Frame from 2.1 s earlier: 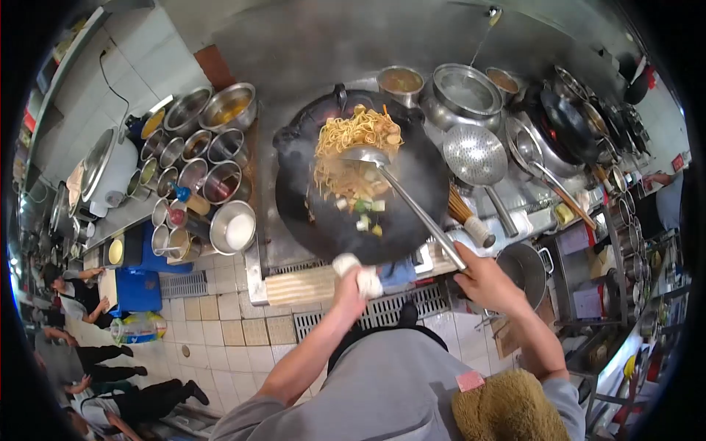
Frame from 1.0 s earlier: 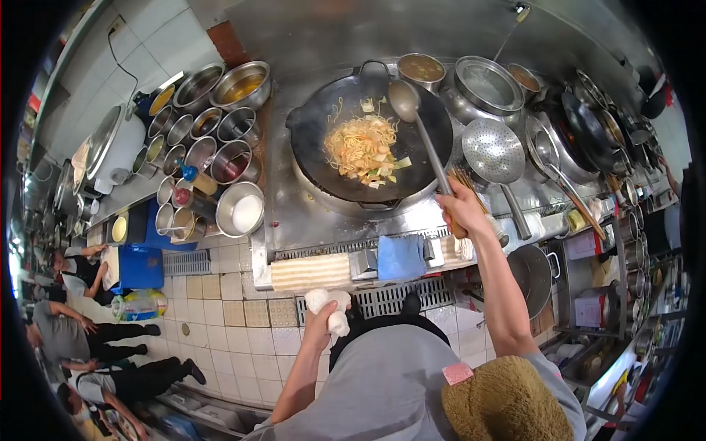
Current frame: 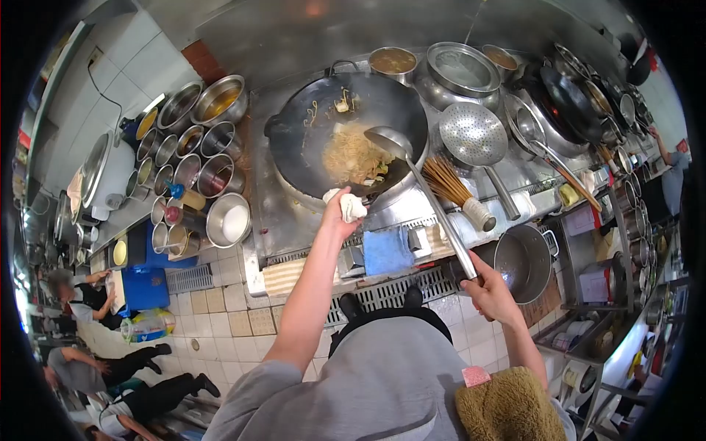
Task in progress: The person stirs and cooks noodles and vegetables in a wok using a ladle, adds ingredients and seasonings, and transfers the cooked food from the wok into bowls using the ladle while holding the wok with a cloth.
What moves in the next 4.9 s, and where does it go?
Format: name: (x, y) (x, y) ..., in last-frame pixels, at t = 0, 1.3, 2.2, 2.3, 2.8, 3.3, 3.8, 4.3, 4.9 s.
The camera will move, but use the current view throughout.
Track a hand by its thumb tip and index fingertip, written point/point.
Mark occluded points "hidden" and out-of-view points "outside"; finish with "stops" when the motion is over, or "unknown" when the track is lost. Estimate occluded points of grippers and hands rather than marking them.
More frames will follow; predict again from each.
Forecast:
large black wok: (349, 138) (353, 167) (359, 162) (358, 176) (344, 184) (382, 282) outside outside hidden
long steel ladle with wooden grip: (428, 193) (423, 179) (419, 204) (421, 214) (378, 261) (353, 383) outside outside outside
white folded cloth: (346, 204) (341, 236) (322, 258) (319, 265) (296, 262) (264, 298) outside outside outside
stir-fried noodles with vegetables: (356, 154) (351, 144) (362, 141) (362, 159) (360, 172) (397, 302) outside outside outside
left hand: (343, 188)/(352, 194) (342, 227)/(350, 226) (329, 255)/(326, 247) (326, 260)/(325, 254) (302, 259)/(309, 257) (274, 302)/(280, 300) outside outside outside
right hand: (466, 286)/(468, 253) (439, 279)/(439, 274) (446, 248)/(434, 237) (453, 251)/(438, 245) (385, 302)/(379, 289) (313, 415)/(332, 391) outside outside outside

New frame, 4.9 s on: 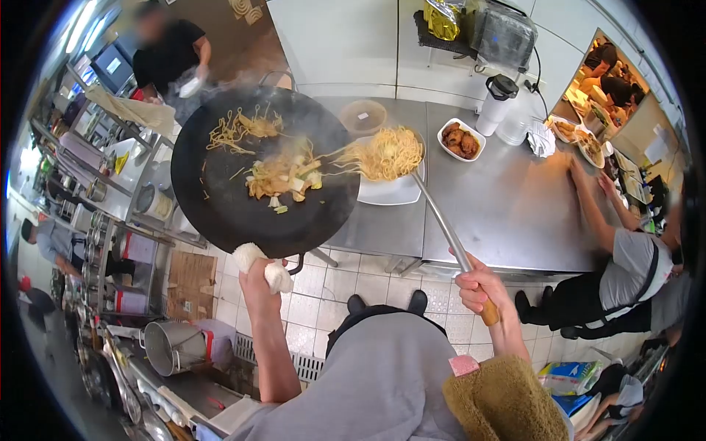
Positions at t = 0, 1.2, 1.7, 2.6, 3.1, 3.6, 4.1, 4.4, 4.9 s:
large black wok: (266, 172) (299, 157) (290, 153) (289, 152) (287, 150) (287, 151) (290, 153) (292, 147) (297, 146)
long steel ladle with wooden grip: (439, 216) (362, 202) (427, 202) (428, 210) (356, 156) (366, 187) (374, 198) (369, 169) (387, 194)
white folded cloth: (264, 267) (278, 251) (276, 244) (281, 246) (283, 248) (276, 245) (279, 251) stops
stir-fried noodles with vegetables: (381, 154) (396, 172) stops
left hand: (268, 261)/(266, 253) (283, 244)/(280, 239) (279, 235)/(277, 233) (282, 238)/(278, 235) (288, 241)/(277, 232) (284, 238)/(272, 226) (285, 243)/(277, 233) (286, 247)/(277, 235) (281, 244)/(278, 238)
right hand: (466, 278)/(453, 252) (411, 262)/(409, 230) (482, 250)/(474, 228) (471, 256)/(466, 236) (376, 210)/(374, 183) (416, 241)/(411, 211) (426, 252)/(421, 223) (413, 236)/(412, 206) (435, 256)/(431, 230)

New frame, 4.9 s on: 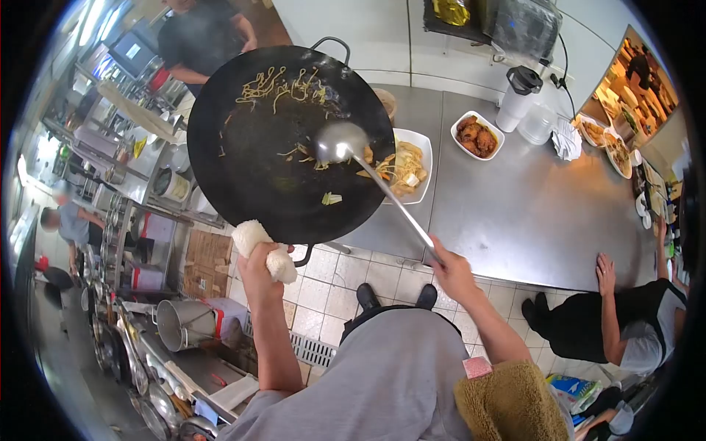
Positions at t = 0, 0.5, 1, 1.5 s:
long steel ladle with wooden grip: (389, 193) (424, 218) (407, 209) (427, 209)
right hand: (435, 262)/(433, 234) (476, 270)/(469, 248) (460, 262)/(453, 239) (477, 269)/(473, 245)

